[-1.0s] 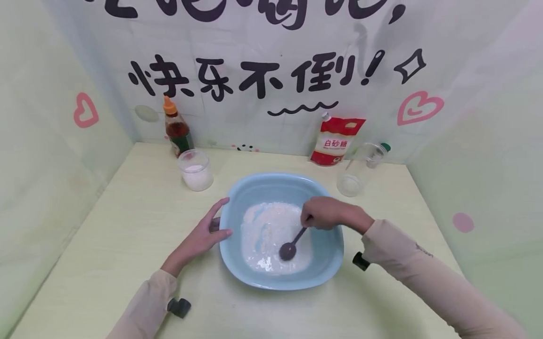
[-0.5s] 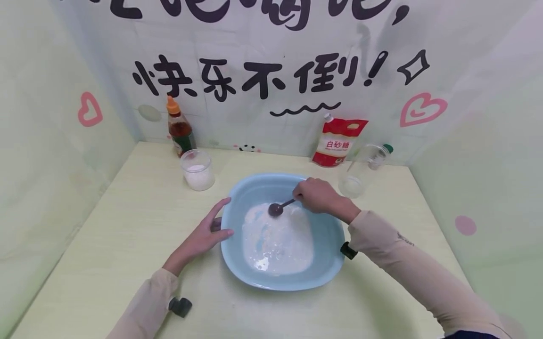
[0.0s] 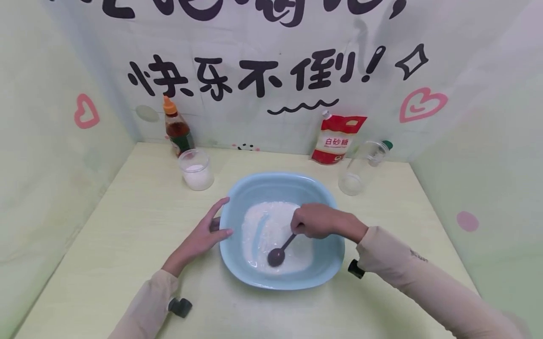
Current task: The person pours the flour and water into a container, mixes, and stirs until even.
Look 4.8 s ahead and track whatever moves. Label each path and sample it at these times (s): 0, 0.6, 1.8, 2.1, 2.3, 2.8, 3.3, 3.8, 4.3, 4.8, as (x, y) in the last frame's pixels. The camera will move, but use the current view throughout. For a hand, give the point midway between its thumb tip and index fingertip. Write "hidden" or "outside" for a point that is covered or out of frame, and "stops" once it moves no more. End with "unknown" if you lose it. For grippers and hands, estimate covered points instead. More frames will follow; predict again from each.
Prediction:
dark brown spoon: (283, 248) (279, 218) (282, 234) (302, 242) (306, 214) (269, 236) (301, 215) (275, 240) (306, 229) (274, 233)
right hand: (298, 235) (296, 213) (300, 226) (314, 228) (319, 211) (284, 227) (315, 211) (290, 232) (318, 219) (289, 224)

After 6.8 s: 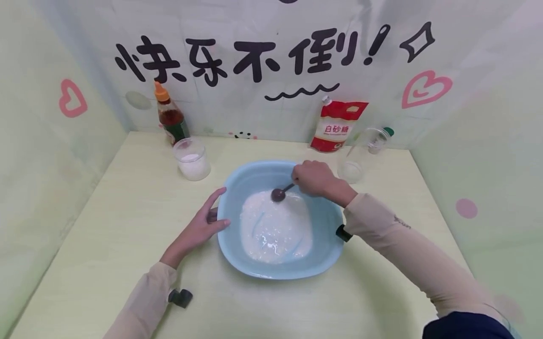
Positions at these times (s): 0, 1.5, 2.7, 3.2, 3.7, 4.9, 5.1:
dark brown spoon: (285, 190) (274, 243) (276, 243) (286, 190) (276, 242) (311, 217) (300, 192)
right hand: (298, 188) (289, 230) (291, 228) (300, 187) (290, 228) (318, 204) (311, 188)

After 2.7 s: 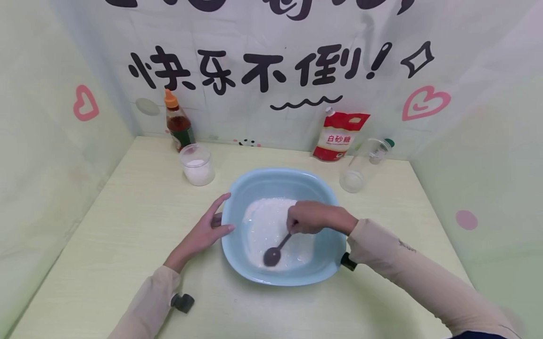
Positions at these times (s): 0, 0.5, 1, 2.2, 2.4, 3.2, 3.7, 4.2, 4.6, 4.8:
dark brown spoon: (279, 248) (290, 196) (280, 247) (314, 223) (304, 198) (314, 209) (294, 196) (281, 246) (313, 202) (297, 195)
right hand: (294, 234) (303, 193) (293, 234) (321, 210) (314, 195) (323, 202) (298, 191) (290, 230) (319, 197) (305, 192)

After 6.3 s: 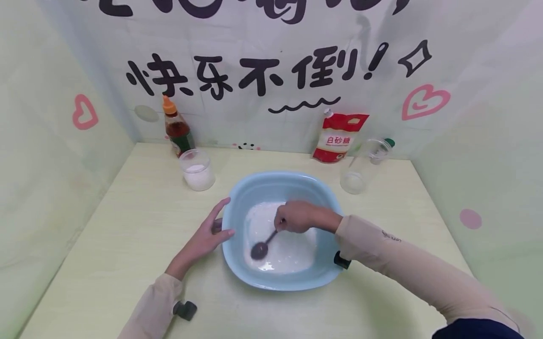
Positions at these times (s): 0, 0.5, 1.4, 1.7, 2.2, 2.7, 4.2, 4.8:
dark brown spoon: (267, 242) (303, 206) (308, 221) (297, 196) (269, 239) (310, 213) (273, 210) (307, 216)
right hand: (280, 229) (314, 200) (318, 213) (307, 194) (281, 228) (318, 205) (286, 206) (315, 206)

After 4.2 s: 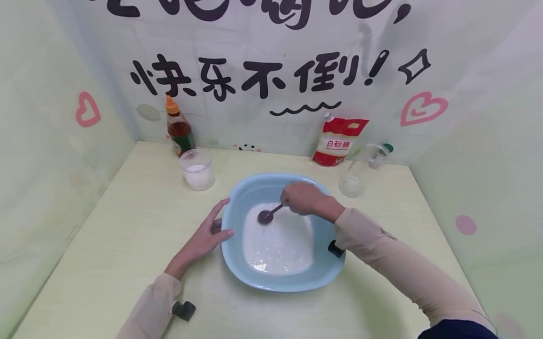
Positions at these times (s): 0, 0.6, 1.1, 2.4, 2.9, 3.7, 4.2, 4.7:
dark brown spoon: (273, 211) (306, 217) (278, 231) (297, 247) (291, 200) (305, 219) (261, 225) (303, 215)
right hand: (286, 208) (315, 208) (290, 222) (306, 234) (298, 200) (317, 212) (280, 221) (315, 209)

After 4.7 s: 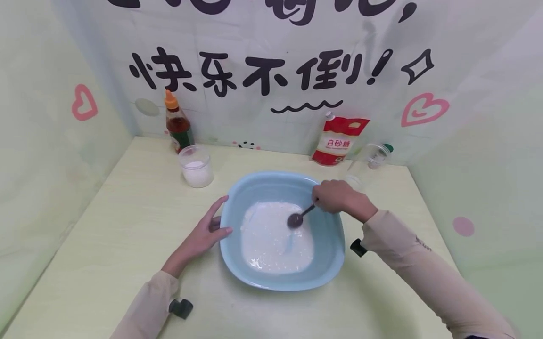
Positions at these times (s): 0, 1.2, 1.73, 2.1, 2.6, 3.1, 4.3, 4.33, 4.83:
dark brown spoon: (303, 214) (308, 210) (278, 253) (307, 209) (268, 231) (308, 216) (295, 207) (292, 205) (293, 250)
right hand: (315, 208) (321, 204) (295, 242) (319, 206) (286, 224) (323, 210) (310, 202) (307, 201) (308, 236)

